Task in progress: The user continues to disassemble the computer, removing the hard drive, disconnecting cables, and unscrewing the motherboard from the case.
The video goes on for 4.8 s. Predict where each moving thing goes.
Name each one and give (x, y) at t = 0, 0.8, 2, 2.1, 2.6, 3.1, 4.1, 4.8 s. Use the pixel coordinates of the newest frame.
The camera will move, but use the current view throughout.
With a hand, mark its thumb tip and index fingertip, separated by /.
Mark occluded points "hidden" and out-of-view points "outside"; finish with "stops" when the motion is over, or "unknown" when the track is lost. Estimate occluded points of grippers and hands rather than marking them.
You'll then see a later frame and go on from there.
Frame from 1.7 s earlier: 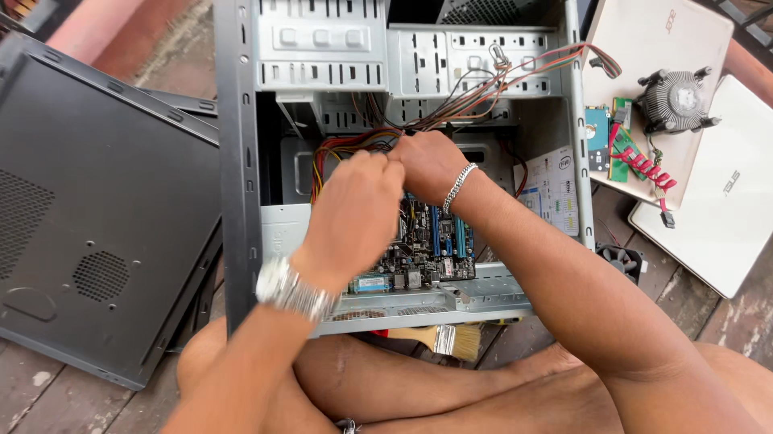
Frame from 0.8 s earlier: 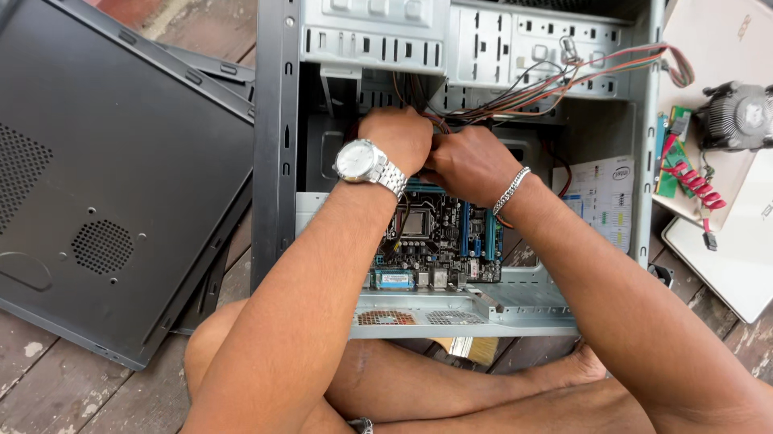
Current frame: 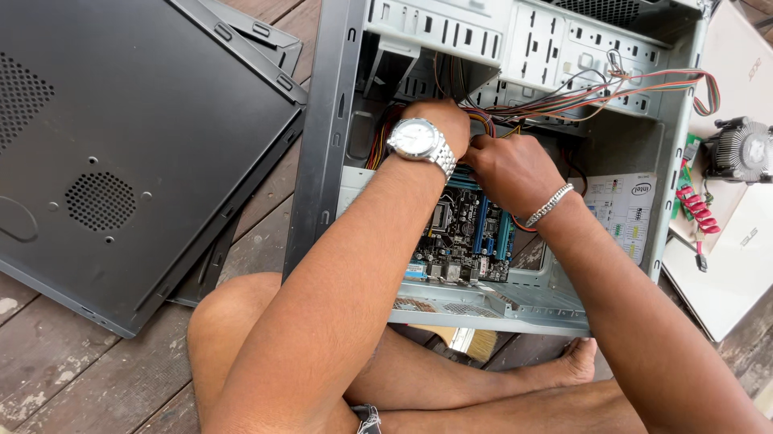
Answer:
black 24-pin power connector with coloured wires: hidden (475, 120) (473, 119) (484, 133) (476, 148) (553, 111) (497, 342) (467, 290)
wooden paintbrush with red tip: (461, 340) (461, 340) (461, 340) (461, 340) (461, 340) (461, 340) (461, 340) (450, 351)
left hand: (448, 120)/(446, 132) (413, 138)/(422, 111) (374, 84)/(383, 83) (365, 71)/(373, 60) (475, 139)/(463, 142) (520, 91)/(556, 64) (506, 343)/(520, 333) (487, 312)/(478, 284)
right hand: (478, 172)/(478, 167) (500, 156)/(486, 154) (475, 145)/(484, 151) (487, 148)/(507, 152) (482, 150)/(482, 174) (587, 69)/(557, 122) (472, 349)/(465, 323) (471, 361)/(483, 356)

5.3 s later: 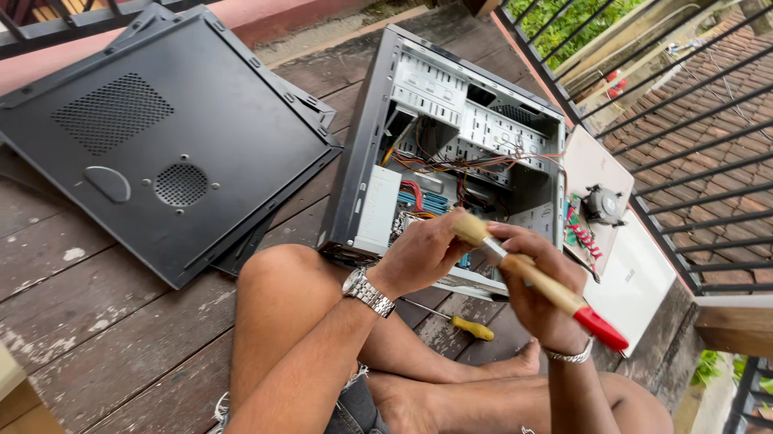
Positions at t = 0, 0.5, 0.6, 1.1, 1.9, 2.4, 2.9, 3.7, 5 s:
black 24-pin power connector with coloured wires: (459, 229) (462, 224) (459, 229) (465, 229) (463, 227) (462, 227) (470, 235) (447, 226) (366, 138)
wooden paintbrush with red tip: (534, 277) (573, 263) (543, 270) (563, 281) (574, 271) (578, 260) (546, 276) (546, 265) (493, 335)
left hand: (473, 238)/(465, 228) (474, 232)/(468, 224) (472, 233)/(467, 225) (471, 239)/(469, 227) (467, 232)/(470, 221) (472, 232)/(470, 220) (472, 240)/(478, 221) (467, 228)/(466, 231) (347, 149)/(318, 98)
right hand: (491, 256)/(504, 254) (511, 247)/(521, 238) (485, 251)/(491, 241) (497, 264)/(499, 249) (501, 263)/(509, 244) (504, 254)/(512, 229) (481, 276)/(485, 270) (493, 241)/(490, 241) (508, 332)/(509, 332)

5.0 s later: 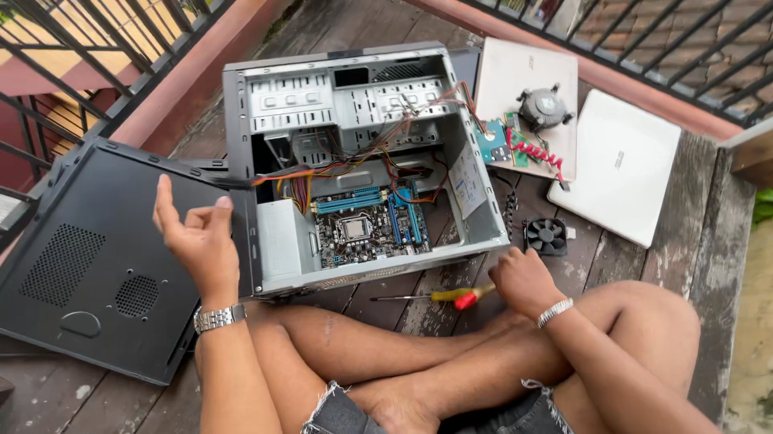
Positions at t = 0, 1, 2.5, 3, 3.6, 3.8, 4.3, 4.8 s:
wooden paintbrush with red tip: (478, 293) (457, 275) stops
yellow-handled screwdriver: (440, 295) (444, 294) (525, 276) (427, 168) (442, 136) (434, 137) (407, 140) (402, 139)
left hand: (223, 202)/(160, 177) (373, 206)/(371, 190) (402, 284)/(373, 283) (402, 214)/(402, 193) (427, 171)/(432, 172) (419, 176)/(419, 176) (403, 175)/(394, 176) (396, 173)/(388, 171)
right hand: (500, 280)/(502, 280) (456, 287)/(459, 293) (485, 241)/(493, 204) (417, 174)/(417, 151) (436, 150)/(442, 127) (428, 153)/(434, 126) (398, 156)/(400, 131) (392, 157)/(401, 135)

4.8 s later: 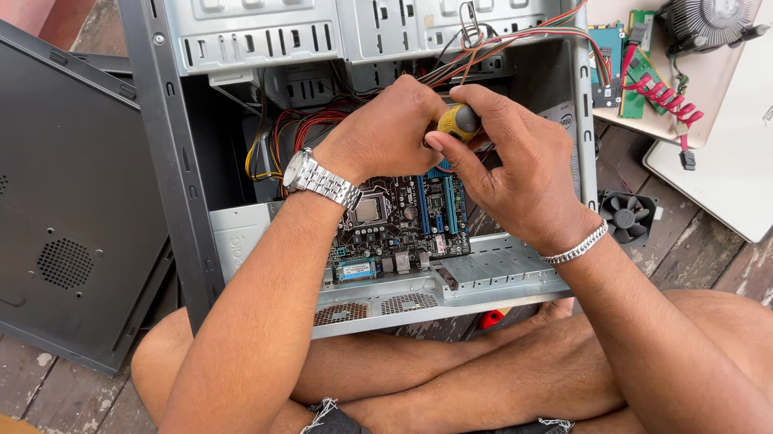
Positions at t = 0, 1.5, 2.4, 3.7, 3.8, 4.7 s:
yellow-handled screwdriver: (458, 122) (456, 132) (464, 109) (482, 100) (479, 105) (464, 60)
left hand: (430, 141)/(418, 142) (454, 157)/(474, 150) (439, 132)/(419, 124) (458, 122)/(449, 116) (470, 128)/(441, 125) (474, 105)/(442, 103)
right hand: (430, 140)/(454, 96) (441, 152)/(435, 97) (450, 127)/(477, 70) (460, 116)/(489, 58) (465, 108)/(495, 53) (508, 104)/(520, 42)

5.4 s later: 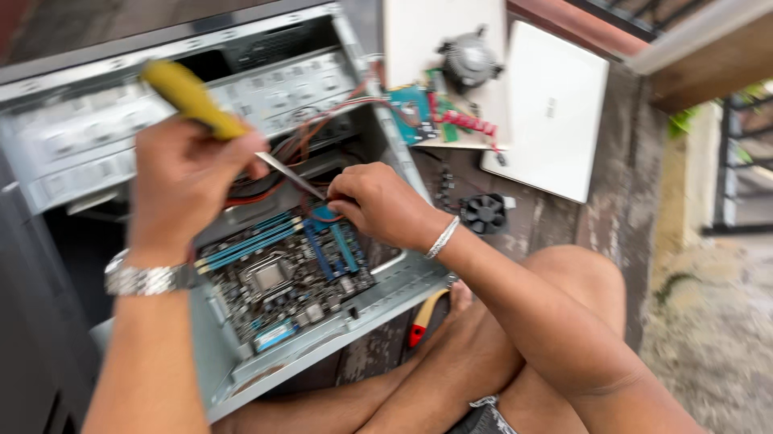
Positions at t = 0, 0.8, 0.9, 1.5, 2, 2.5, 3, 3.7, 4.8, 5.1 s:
yellow-handled screwdriver: (211, 115) (256, 159) (263, 163) (213, 202) (168, 229) (168, 233) (169, 234) (151, 254) (140, 241) (141, 239)
left hand: (263, 140)/(261, 134) (287, 193)/(282, 180) (294, 199)/(288, 182) (207, 224)/(201, 240) (174, 239)/(160, 260) (179, 244)/(167, 256) (181, 242)/(173, 253) (160, 265)/(176, 240) (175, 246)/(156, 254) (177, 240)/(168, 232)
right hand: (329, 205)/(334, 204) (443, 172)/(440, 174) (447, 151)/(463, 152) (184, 237)/(182, 177) (143, 255)/(119, 210) (139, 250)/(109, 216) (138, 251)/(107, 216) (127, 272)/(72, 239) (117, 277)/(86, 229) (112, 272)/(92, 222)

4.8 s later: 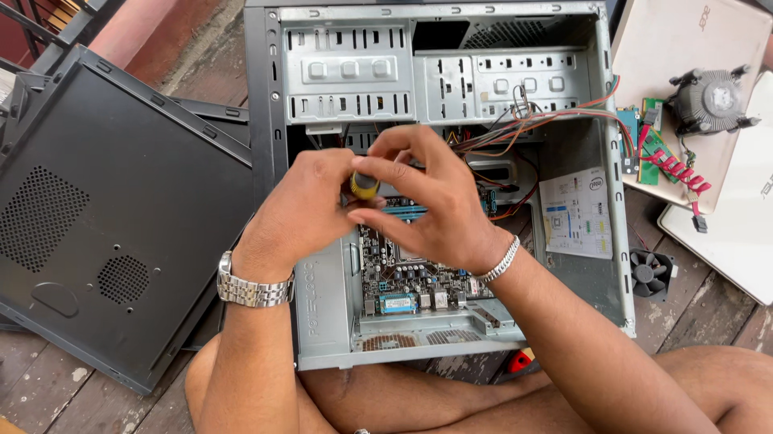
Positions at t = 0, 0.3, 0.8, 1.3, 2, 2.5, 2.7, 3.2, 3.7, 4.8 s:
yellow-handled screwdriver: (364, 184) (366, 183) (368, 176) (365, 180) (364, 183) (361, 188) (365, 187) (371, 175) (354, 150) (308, 117)
left hand: (369, 197)/(357, 199) (379, 193)/(374, 183) (371, 193)/(360, 186) (362, 198)/(362, 188) (361, 197)/(355, 185) (381, 194)/(358, 182) (362, 196)/(356, 187) (372, 195)/(360, 156) (368, 174)/(351, 164) (311, 144)/(304, 108)
right hand: (353, 212)/(354, 161) (352, 206)/(358, 157) (369, 188)/(358, 158) (367, 194)/(356, 163) (354, 201)/(357, 167) (355, 208)/(348, 173) (367, 197)/(348, 173) (383, 185)/(357, 149) (412, 158)/(388, 129) (367, 191)/(375, 192)

